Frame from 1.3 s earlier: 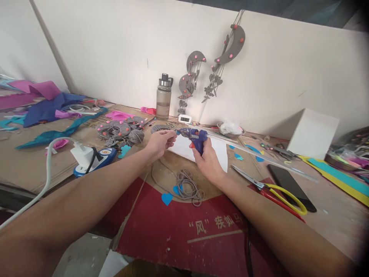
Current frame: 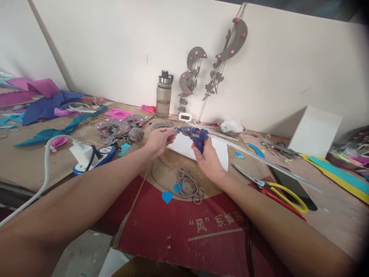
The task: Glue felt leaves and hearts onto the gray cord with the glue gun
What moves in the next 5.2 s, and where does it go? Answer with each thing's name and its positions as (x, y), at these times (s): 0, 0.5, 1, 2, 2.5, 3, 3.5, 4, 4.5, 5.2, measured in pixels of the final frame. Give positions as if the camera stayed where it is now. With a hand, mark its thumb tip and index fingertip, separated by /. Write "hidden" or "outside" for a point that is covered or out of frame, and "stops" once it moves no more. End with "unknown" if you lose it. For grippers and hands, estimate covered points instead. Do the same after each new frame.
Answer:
blue glue gun: (198, 136) (198, 137) (198, 136) (210, 146) stops
small blue felt piece: (178, 131) (174, 128) (177, 131) (186, 132) (184, 130) (185, 132) (185, 134) (185, 134) (183, 132) (184, 139)
left hand: (177, 131)/(174, 134) (174, 129)/(172, 131) (177, 132)/(174, 134) (182, 135)/(183, 132) (187, 134)/(184, 133) (186, 131)/(183, 132) (184, 132)/(183, 134) (185, 133)/(183, 134) (183, 130)/(182, 133) (185, 135)/(185, 137)
right hand: (195, 147)/(197, 141) (194, 148)/(196, 140) (196, 146)/(196, 139) (182, 133)/(189, 133) (187, 132)/(188, 133) (189, 131)/(190, 134) (187, 132)/(190, 136) (188, 132)/(187, 136) (187, 133)/(186, 134) (187, 138)/(187, 141)

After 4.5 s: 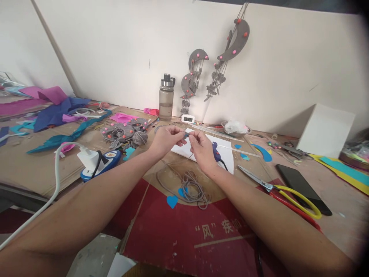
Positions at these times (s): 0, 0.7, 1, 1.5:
left hand: (186, 134)/(186, 136) (189, 138)/(188, 140) (183, 136)/(183, 140) (181, 135)/(177, 147)
right hand: (190, 136)/(189, 137) (191, 141)/(191, 144) (192, 143)/(192, 145) (191, 144)/(191, 146)

